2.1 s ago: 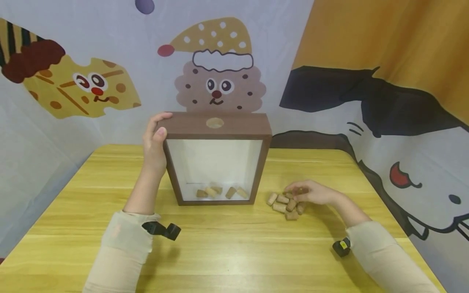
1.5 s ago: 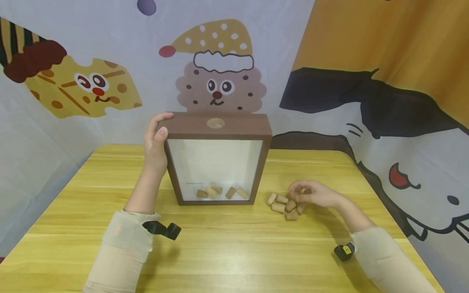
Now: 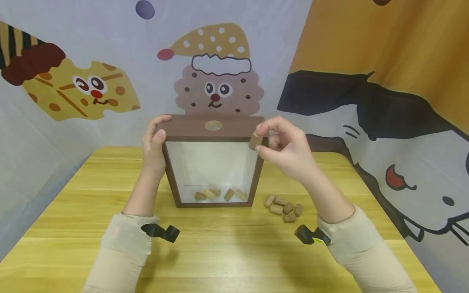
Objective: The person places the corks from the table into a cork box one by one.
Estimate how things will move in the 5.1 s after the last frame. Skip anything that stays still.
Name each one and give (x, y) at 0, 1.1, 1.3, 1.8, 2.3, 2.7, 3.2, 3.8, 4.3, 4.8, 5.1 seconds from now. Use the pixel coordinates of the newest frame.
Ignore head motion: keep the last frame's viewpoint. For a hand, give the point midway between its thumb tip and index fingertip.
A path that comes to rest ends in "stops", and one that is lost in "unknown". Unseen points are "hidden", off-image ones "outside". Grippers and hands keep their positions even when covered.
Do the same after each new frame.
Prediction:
tan cork: (256, 140) (213, 124) (215, 185) stops
tan cork: (289, 218) (289, 218) (289, 218) (289, 218) (289, 218) (289, 218) (289, 218) (290, 216) (289, 212) (286, 200) (282, 189)
right hand: (261, 142) (216, 118) (217, 117) (237, 129) (263, 171) (278, 199) (289, 215) (291, 219) (290, 214) (287, 201) (282, 191)

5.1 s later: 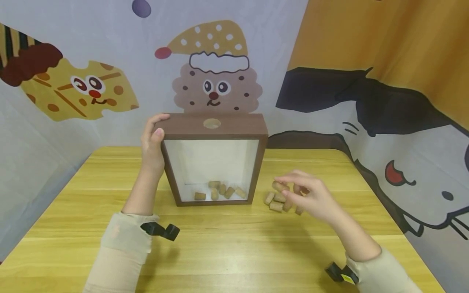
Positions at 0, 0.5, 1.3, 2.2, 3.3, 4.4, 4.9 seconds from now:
tan cork: (281, 186) (269, 158) (229, 115) (194, 187) stops
right hand: (281, 188) (270, 159) (231, 113) (215, 112) (276, 171) (304, 205) (300, 211)

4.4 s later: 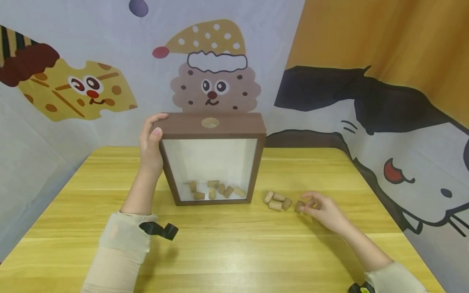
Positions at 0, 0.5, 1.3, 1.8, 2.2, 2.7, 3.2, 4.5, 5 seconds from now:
tan cork: (300, 207) (300, 206) (299, 189) (285, 172) (263, 147) (236, 116) (213, 108) (209, 194) (209, 194)
right hand: (303, 204) (299, 210) (300, 191) (285, 174) (261, 149) (233, 118) (211, 108) (209, 116) (224, 128)

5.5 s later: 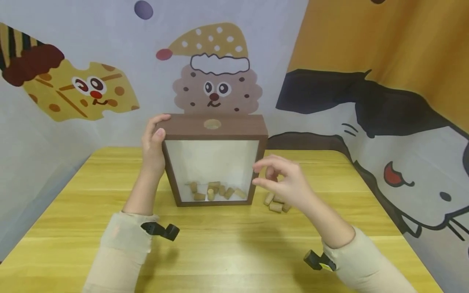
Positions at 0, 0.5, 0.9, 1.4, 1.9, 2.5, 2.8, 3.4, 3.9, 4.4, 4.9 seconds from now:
tan cork: (279, 199) (279, 199) (279, 199) (278, 198) (278, 194) (266, 185) (258, 172) (230, 125) (214, 113) (216, 150) hidden
right hand: (255, 175) (275, 191) (279, 195) (279, 199) (280, 192) (269, 186) (261, 173) (234, 128) (216, 112) (216, 115) (235, 132)

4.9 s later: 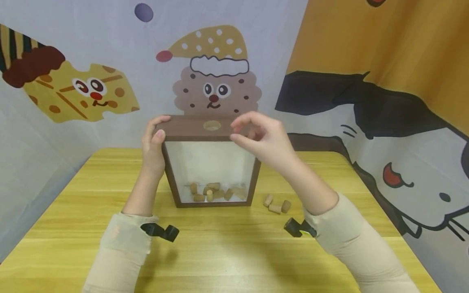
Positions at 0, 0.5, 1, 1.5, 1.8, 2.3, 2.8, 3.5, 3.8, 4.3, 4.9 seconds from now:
tan cork: (275, 209) (275, 209) (275, 209) (274, 208) (275, 208) (275, 206) (271, 195) (256, 172) (242, 139) (218, 112) (212, 119)
right hand: (234, 133) (266, 179) (273, 201) (274, 209) (274, 210) (275, 208) (271, 196) (255, 172) (243, 139) (219, 108) (214, 114)

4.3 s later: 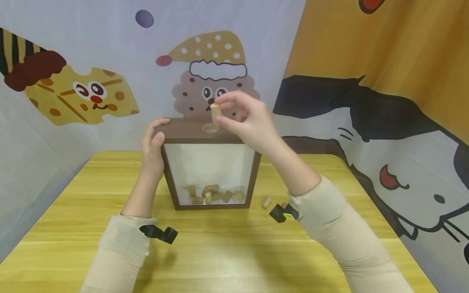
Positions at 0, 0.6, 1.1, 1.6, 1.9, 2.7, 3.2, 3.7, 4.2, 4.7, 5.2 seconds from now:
tan cork: (216, 114) (211, 121) (229, 187) stops
tan cork: (284, 207) (284, 207) (284, 207) (284, 207) (284, 207) (284, 207) (283, 207) (280, 207) (267, 195) (253, 166) (234, 129)
right hand: (217, 110) (212, 116) (224, 121) (263, 157) (280, 180) (288, 205) (283, 209) (280, 208) (268, 198) (252, 170) (231, 133)

